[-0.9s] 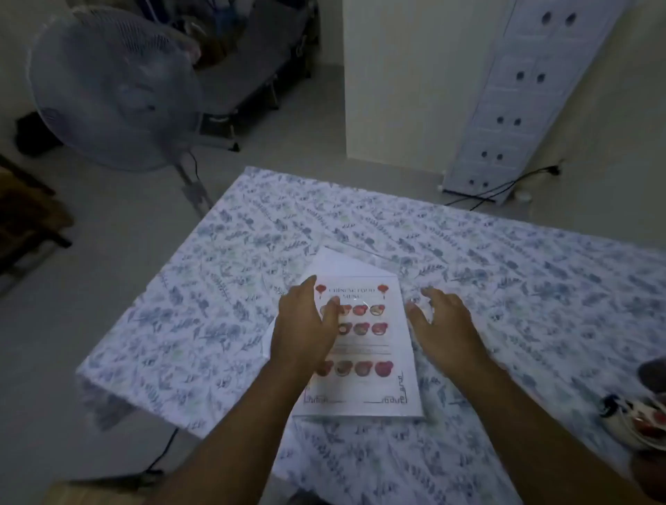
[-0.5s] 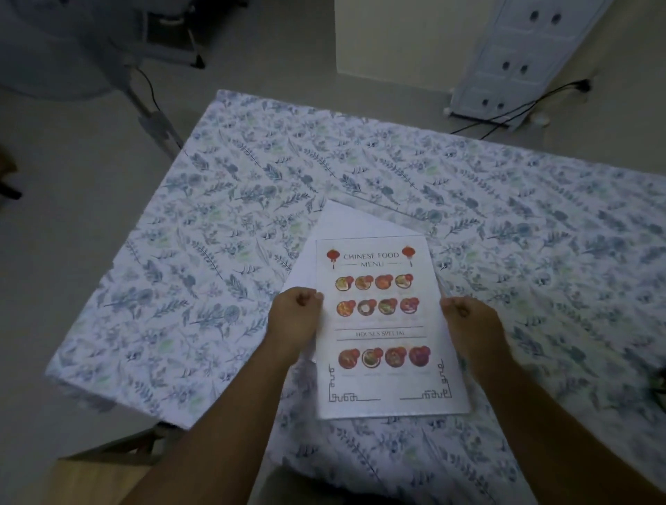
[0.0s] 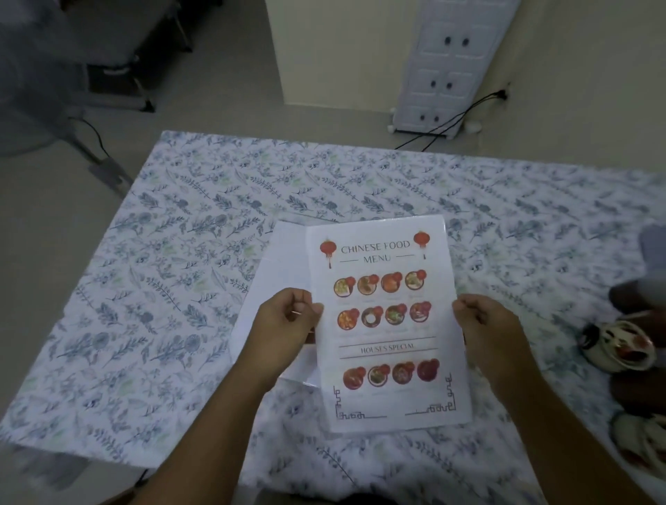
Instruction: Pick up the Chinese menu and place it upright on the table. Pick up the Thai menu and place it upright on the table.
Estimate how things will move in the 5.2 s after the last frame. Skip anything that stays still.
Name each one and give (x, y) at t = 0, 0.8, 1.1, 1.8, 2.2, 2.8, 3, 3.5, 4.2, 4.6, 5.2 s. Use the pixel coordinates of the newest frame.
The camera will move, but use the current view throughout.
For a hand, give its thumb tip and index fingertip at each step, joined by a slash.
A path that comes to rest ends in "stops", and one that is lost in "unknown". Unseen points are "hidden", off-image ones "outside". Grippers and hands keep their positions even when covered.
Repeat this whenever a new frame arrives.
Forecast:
Chinese food menu stand: (387, 321) (511, 291) (512, 291) (517, 289) stops
Thai food menu stand: (276, 276) (276, 276) (276, 276) (276, 276) (276, 276) (304, 300) (298, 300) (294, 249) (275, 275) (273, 280) (273, 280)
left hand: (321, 302)/(319, 309) (442, 279)/(441, 284) (444, 281)/(443, 293) (327, 320)/(309, 288) (264, 327)/(241, 297) (242, 303)/(239, 291) (215, 300)/(231, 282) (208, 228)/(212, 227) (198, 257)/(205, 255) (225, 321)/(212, 285) (434, 345)/(415, 287)
right hand: (464, 301)/(457, 304) (592, 314)/(583, 308) (594, 317)/(580, 314) (386, 355)/(395, 311) (327, 344)/(361, 317) (340, 323)/(338, 318) (359, 316)/(351, 305) (362, 241)/(360, 241) (340, 269)/(339, 276) (357, 328)/(369, 286) (508, 367)/(529, 338)

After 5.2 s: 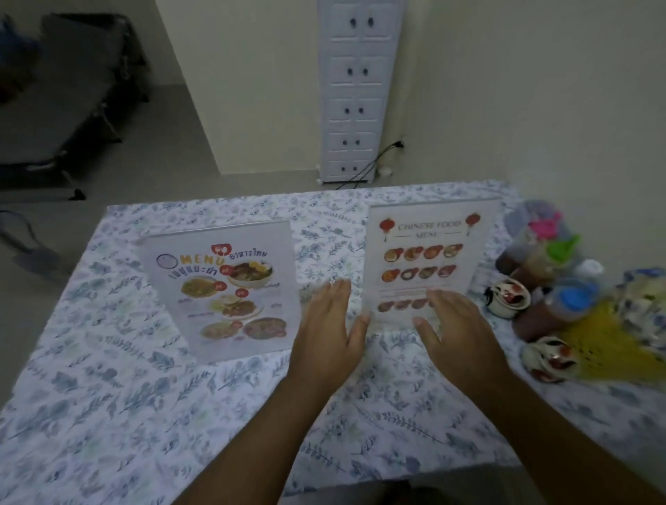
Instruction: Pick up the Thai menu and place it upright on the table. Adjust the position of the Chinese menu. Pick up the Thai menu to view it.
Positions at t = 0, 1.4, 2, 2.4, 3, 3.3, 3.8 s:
Chinese food menu stand: (421, 267) (473, 157) (481, 155) (481, 155) hidden hidden hidden
Thai food menu stand: (231, 297) (231, 297) (231, 297) (231, 297) (234, 293) (158, 233) (123, 186)
left hand: (365, 308)/(345, 273) (441, 148)/(444, 154) (420, 212)/(397, 192) (336, 299)/(307, 267) (164, 296)/(165, 304) (83, 229)/(100, 230) (63, 184)/(82, 192)
right hand: (423, 315)/(434, 295) (518, 154)/(510, 160) (456, 211)/(461, 193) (365, 287)/(370, 255) (289, 283)/(293, 292) (215, 229)/(213, 239) (170, 184)/(168, 190)

